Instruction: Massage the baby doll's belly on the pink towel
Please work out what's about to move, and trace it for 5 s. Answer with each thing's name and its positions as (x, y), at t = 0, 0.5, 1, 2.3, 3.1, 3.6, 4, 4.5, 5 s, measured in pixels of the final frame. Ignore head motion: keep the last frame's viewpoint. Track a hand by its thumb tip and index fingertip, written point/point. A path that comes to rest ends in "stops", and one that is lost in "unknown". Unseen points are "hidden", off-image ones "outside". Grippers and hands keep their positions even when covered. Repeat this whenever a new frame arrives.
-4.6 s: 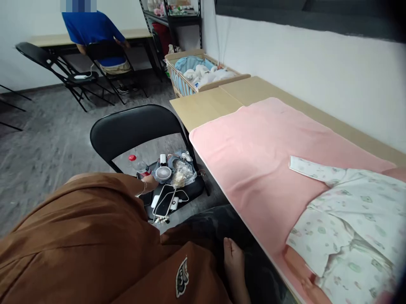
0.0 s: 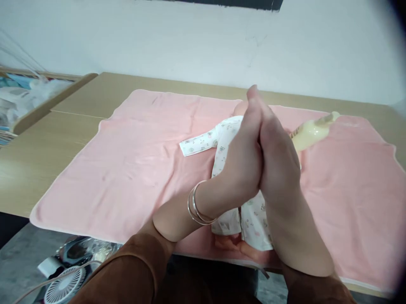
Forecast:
left hand: (243, 100)/(281, 102) (249, 104)/(252, 71) (254, 90)/(263, 77) (235, 118)/(240, 125) (244, 132)/(240, 126) (246, 134)/(238, 130) (242, 129)/(237, 121) (242, 131)/(237, 126) (239, 127)/(235, 123)
right hand: (270, 120)/(245, 84) (247, 115)/(238, 75) (268, 102)/(248, 78) (243, 129)/(251, 121) (250, 133)/(252, 139) (255, 128)/(251, 137) (248, 126)/(250, 126) (247, 133)/(246, 134) (248, 127)/(245, 131)

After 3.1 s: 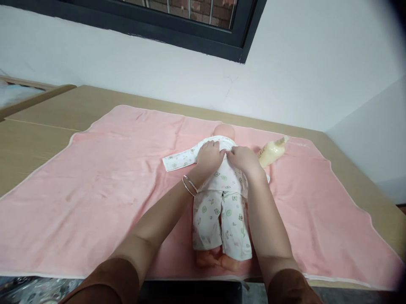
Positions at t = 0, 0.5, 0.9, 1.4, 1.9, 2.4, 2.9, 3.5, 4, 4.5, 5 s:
left hand: (223, 149)/(220, 144) (225, 151)/(219, 147) (222, 147)/(218, 140) (222, 149)/(218, 144) (219, 145)/(216, 141) (220, 150)/(217, 151) (218, 156)/(217, 156) (222, 147)/(217, 142) (222, 148)/(218, 142) (220, 156)/(219, 154) (225, 152)/(217, 141)
right hand: (228, 150)/(230, 156) (232, 146)/(230, 154) (226, 144)/(228, 144) (226, 150)/(225, 151) (226, 145)/(225, 148) (227, 148)/(224, 150) (227, 150)/(227, 155) (229, 144)/(229, 147) (229, 144)/(230, 147) (226, 150)/(224, 152) (227, 146)/(226, 148)

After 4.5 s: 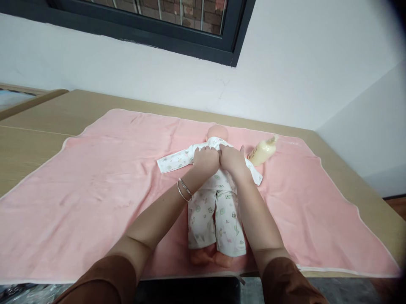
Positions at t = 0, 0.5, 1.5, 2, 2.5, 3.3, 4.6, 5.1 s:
left hand: (214, 156)/(213, 155) (218, 152)/(211, 142) (215, 151)/(213, 144) (217, 153)/(213, 150) (215, 149)/(210, 141) (215, 150)/(212, 143) (216, 149)/(213, 143) (214, 156)/(215, 150)

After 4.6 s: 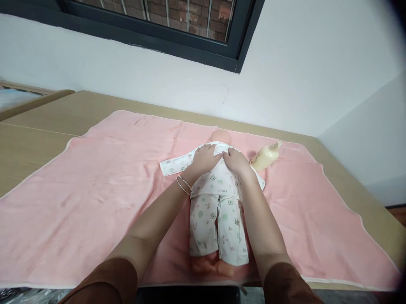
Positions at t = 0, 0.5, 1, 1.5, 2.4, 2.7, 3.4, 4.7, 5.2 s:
left hand: (219, 154)/(217, 147) (217, 161)/(219, 154) (220, 154)/(216, 147) (219, 154)/(217, 147) (213, 150)/(215, 145) (212, 145)/(217, 152) (209, 141)/(216, 148) (256, 155)/(267, 164) (250, 148)/(264, 152)
right hand: (225, 152)/(225, 154) (221, 160)/(222, 163) (224, 150)/(226, 154) (224, 150)/(226, 152) (219, 151)/(223, 146) (216, 152)/(215, 144) (215, 151)/(217, 142) (276, 142)/(274, 135) (276, 141)/(270, 136)

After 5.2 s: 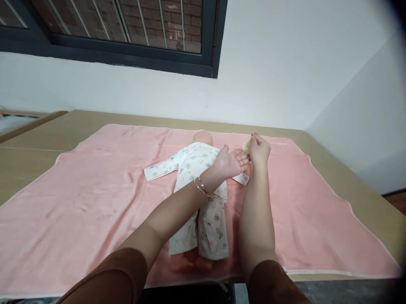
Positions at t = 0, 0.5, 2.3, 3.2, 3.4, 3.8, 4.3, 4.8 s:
left hand: (227, 146)/(243, 148) (193, 146)/(212, 144) unknown
right hand: (253, 136)/(248, 133) (253, 138)/(251, 134) (173, 158)/(162, 124) (182, 149)/(177, 116) (165, 159)/(159, 134) (191, 158)/(188, 149) (198, 165)/(198, 152) (200, 159)/(204, 149)

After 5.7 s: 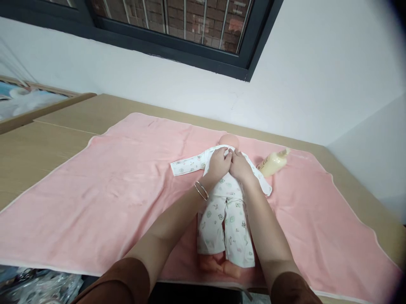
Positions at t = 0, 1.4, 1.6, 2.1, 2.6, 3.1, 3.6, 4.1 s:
left hand: (228, 153)/(230, 150) (225, 158)/(222, 154) (223, 158)/(220, 149) (224, 158)/(223, 158) (225, 157)/(223, 150) (225, 157)/(223, 152) (225, 157)/(223, 153) (226, 161)/(226, 159)

